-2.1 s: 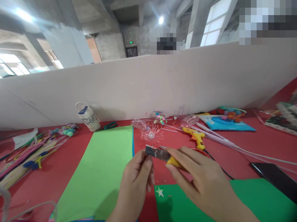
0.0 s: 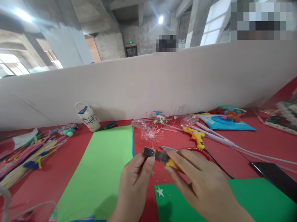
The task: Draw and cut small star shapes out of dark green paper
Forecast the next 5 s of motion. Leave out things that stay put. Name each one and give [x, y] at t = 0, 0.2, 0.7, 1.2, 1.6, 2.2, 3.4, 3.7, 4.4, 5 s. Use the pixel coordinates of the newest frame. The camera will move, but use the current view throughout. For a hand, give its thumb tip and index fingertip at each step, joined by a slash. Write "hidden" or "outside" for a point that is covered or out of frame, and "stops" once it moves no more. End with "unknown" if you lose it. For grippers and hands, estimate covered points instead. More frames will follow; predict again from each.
left hand: [151, 156]/[152, 171] [151, 155]/[153, 171] [151, 158]/[154, 162] [153, 159]/[158, 152] [154, 157]/[158, 161] [153, 155]/[154, 170] [153, 157]/[155, 169] [155, 156]/[155, 169] [151, 160]/[154, 166] [153, 158]/[158, 166]
right hand: [170, 165]/[164, 153] [172, 161]/[168, 148] [170, 168]/[163, 155] [170, 168]/[162, 156] [170, 167]/[163, 155] [172, 161]/[168, 148] [171, 166]/[164, 155] stops

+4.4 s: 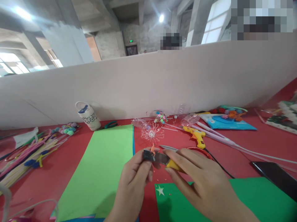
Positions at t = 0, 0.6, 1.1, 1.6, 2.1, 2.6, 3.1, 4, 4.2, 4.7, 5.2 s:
yellow utility knife: [172, 164] [172, 164] [172, 163] [171, 164] [172, 165] [171, 164] [179, 153] [173, 164] stops
left hand: [151, 159]/[155, 165] [153, 157]/[158, 165] [151, 156]/[152, 173] [152, 157]/[155, 157] [155, 158]/[160, 156] [154, 158]/[155, 168] [152, 154]/[155, 165] [153, 157]/[161, 167] [152, 156]/[156, 174] [152, 155]/[153, 173] [154, 159]/[158, 158]
right hand: [171, 167]/[164, 155] [171, 167]/[165, 154] [172, 165]/[165, 153] [170, 167]/[163, 154] [171, 167]/[164, 154] [171, 166]/[165, 154] [176, 156]/[172, 144] [173, 166]/[165, 154] [172, 167]/[165, 154] [173, 163]/[168, 150] [172, 167]/[165, 154]

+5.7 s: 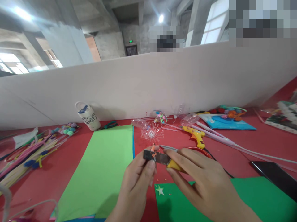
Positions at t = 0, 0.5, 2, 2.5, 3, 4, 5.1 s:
yellow utility knife: [173, 164] [173, 163] [172, 164] [168, 199] [175, 216] [200, 157] [200, 157]
pink pencil: [153, 151] [154, 152] [138, 173] [126, 160] [129, 167] [162, 201] [174, 188]
left hand: [154, 158]/[157, 150] [153, 157]/[156, 170] [152, 154]/[144, 146] [136, 160]/[132, 156] [140, 168]/[137, 161] [155, 167]/[160, 165] [162, 186]/[158, 177]
right hand: [172, 166]/[165, 155] [173, 167]/[165, 154] [168, 162]/[163, 152] [159, 180]/[164, 189] [168, 197]/[164, 187] [159, 189]/[156, 180] [174, 186]/[168, 182]

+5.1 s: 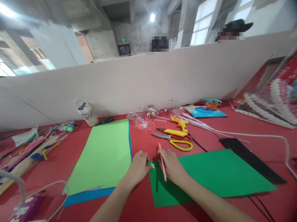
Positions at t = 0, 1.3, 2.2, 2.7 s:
pink pencil: [162, 162] [190, 145] [195, 148] [210, 147]
dark green paper sheet: [207, 176] [229, 169] [236, 172] [242, 173]
small pale star template: [153, 166] [175, 142] [179, 145] [188, 140]
left hand: [153, 162]/[151, 157] [144, 143]/[143, 137] [171, 157]/[174, 147] [164, 169]/[157, 151]
right hand: [162, 161]/[157, 159] [173, 140]/[170, 136] [180, 143]/[181, 143] [192, 140]/[193, 139]

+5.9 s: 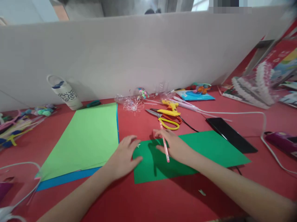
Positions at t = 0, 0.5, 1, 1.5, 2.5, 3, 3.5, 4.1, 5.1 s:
pink pencil: [164, 141] [166, 138] [173, 136] [164, 148] [153, 152] [163, 139] [162, 140] [161, 142] [163, 138]
left hand: [142, 155]/[143, 142] [144, 172]/[146, 156] [137, 166]/[142, 160] [136, 165]/[138, 151] [138, 165]/[140, 153] [144, 168]/[142, 154] [142, 171]/[141, 156] [144, 161]/[142, 152] [143, 164]/[141, 154]
right hand: [159, 144]/[158, 137] [161, 138]/[160, 137] [160, 131]/[156, 134] [147, 140]/[143, 143] [141, 148]/[136, 149] [145, 139]/[144, 140] [145, 143]/[145, 147] [145, 144]/[142, 147] [142, 143]/[143, 147]

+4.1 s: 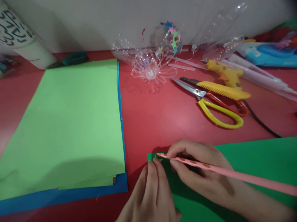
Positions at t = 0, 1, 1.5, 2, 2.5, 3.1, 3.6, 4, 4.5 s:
pink pencil: [227, 173] [242, 169] [238, 168] [237, 166] [237, 161] [237, 164] [236, 156] [217, 134] [220, 128]
left hand: [173, 195]/[163, 164] [168, 195]/[163, 168] [169, 192]/[165, 170] [168, 194]/[164, 169] [164, 193]/[162, 167] [164, 193]/[161, 165] [166, 195]/[164, 169] [165, 177]/[161, 157] [169, 180]/[164, 155]
right hand: [173, 156]/[168, 162] [170, 154]/[172, 164] [171, 156]/[174, 166] [172, 158]/[176, 167] [172, 155]/[176, 164] [174, 158]/[178, 167] [172, 152]/[178, 161] [171, 136]/[175, 142] [174, 137]/[177, 139]

